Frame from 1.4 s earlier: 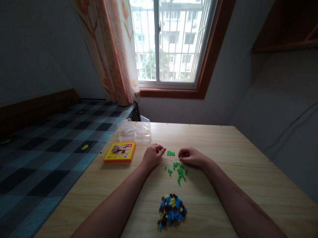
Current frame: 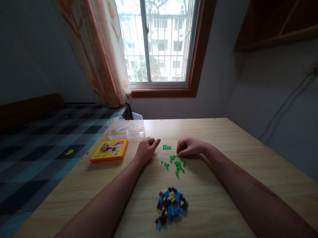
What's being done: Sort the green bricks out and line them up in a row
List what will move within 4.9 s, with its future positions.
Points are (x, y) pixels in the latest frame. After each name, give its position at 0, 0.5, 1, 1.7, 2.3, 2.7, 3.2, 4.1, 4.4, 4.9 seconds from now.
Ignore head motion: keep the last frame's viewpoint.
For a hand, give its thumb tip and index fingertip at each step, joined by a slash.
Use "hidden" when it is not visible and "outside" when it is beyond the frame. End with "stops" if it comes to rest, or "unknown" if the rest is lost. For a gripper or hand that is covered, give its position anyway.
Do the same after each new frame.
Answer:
small green brick: (177, 156) (176, 148) (175, 147) (175, 148) (175, 150) (175, 148) (174, 149) (175, 149) (175, 149) (172, 148)
right hand: (180, 156)/(178, 155) (178, 148)/(175, 148) (177, 148)/(173, 147) (178, 148)/(173, 148) (178, 150)/(173, 149) (177, 149)/(173, 150) (176, 149)/(173, 150) (179, 150)/(173, 149) (178, 148)/(174, 150) (176, 148)/(171, 149)

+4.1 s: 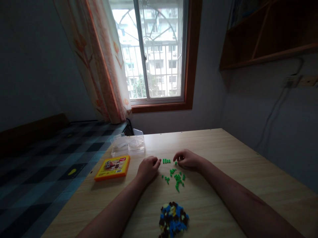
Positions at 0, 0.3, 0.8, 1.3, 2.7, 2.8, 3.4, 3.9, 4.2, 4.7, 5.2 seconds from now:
right hand: (180, 163)/(174, 162) (178, 162)/(175, 163) (176, 161)/(172, 162) (176, 161)/(172, 162) (175, 160)/(171, 162) (175, 160)/(172, 162) (174, 168)/(177, 165) (179, 171)/(184, 167) (181, 178)/(185, 171) (185, 176)/(189, 169) (190, 178)/(189, 168)

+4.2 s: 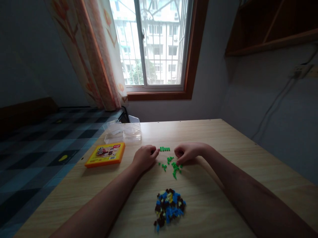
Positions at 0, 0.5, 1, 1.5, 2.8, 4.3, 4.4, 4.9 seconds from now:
small green brick: (179, 163) (181, 164) (185, 165) (184, 157) (177, 151) stops
small green brick: hidden hidden hidden hidden (178, 164) (185, 149) (183, 148) (182, 147)
left hand: (159, 150)/(154, 158) (159, 150)/(154, 158) (159, 150)/(154, 158) (160, 150)/(155, 158) (169, 165)/(161, 161) (167, 165)/(159, 163) (166, 165)/(158, 162) (160, 165)/(156, 162)
right hand: (178, 166)/(183, 159) (182, 164)/(186, 158) (187, 167)/(187, 157) (188, 157)/(188, 153) (178, 167)/(173, 145) (188, 151)/(177, 138) (186, 148)/(177, 142) (186, 142)/(184, 142)

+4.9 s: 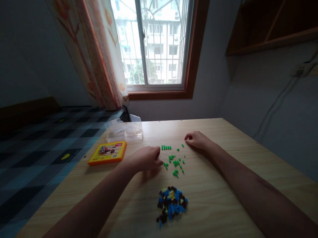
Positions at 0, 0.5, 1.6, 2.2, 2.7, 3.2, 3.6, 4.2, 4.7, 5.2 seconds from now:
left hand: (161, 163)/(157, 160) (155, 143)/(152, 149) (156, 144)/(152, 151) (162, 156)/(168, 155) (161, 157)/(169, 156) (161, 159)/(170, 160) (158, 153)/(166, 153) (163, 157)/(164, 158) (163, 156)/(166, 157) (161, 155)/(162, 156)
right hand: (187, 141)/(186, 141) (184, 144)/(183, 142) (183, 145)/(180, 144) (182, 157)/(172, 158) (183, 156)/(175, 158) (183, 154)/(176, 156) (185, 150)/(180, 155) (184, 153)/(179, 158) (183, 159)/(176, 163) (179, 164)/(175, 166)

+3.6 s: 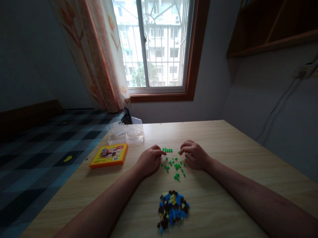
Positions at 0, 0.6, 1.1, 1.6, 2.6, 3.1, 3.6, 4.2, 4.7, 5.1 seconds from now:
left hand: (159, 156)/(167, 155) (165, 160)/(166, 161) (165, 159)/(167, 160) (162, 158)/(163, 159) (167, 164)/(164, 161) (166, 166)/(163, 162) (165, 170)/(162, 163) (160, 161)/(159, 159) (162, 155)/(165, 157) (164, 156)/(166, 157)
right hand: (186, 153)/(181, 158) (185, 156)/(180, 161) (184, 162)/(178, 166) (181, 168)/(176, 170) (181, 162)/(175, 165) (186, 153)/(181, 157) (188, 148)/(182, 151) (188, 149)/(181, 152) (187, 150)/(181, 153) (185, 150)/(176, 150)

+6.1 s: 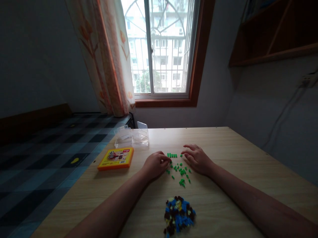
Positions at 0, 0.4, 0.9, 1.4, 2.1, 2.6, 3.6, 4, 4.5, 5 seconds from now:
small green brick: (187, 157) (187, 157) (187, 157) (187, 157) (187, 157) (187, 157) (187, 157) (187, 157) (185, 156) (181, 156)
right hand: (186, 154)/(182, 155) (185, 154)/(180, 153) (184, 155)/(180, 156) (184, 156)/(179, 156) (183, 157)/(179, 156) (184, 157)/(179, 156) (184, 158)/(178, 156) (192, 150)/(189, 154) (188, 155)/(185, 159) (184, 156)/(181, 160)

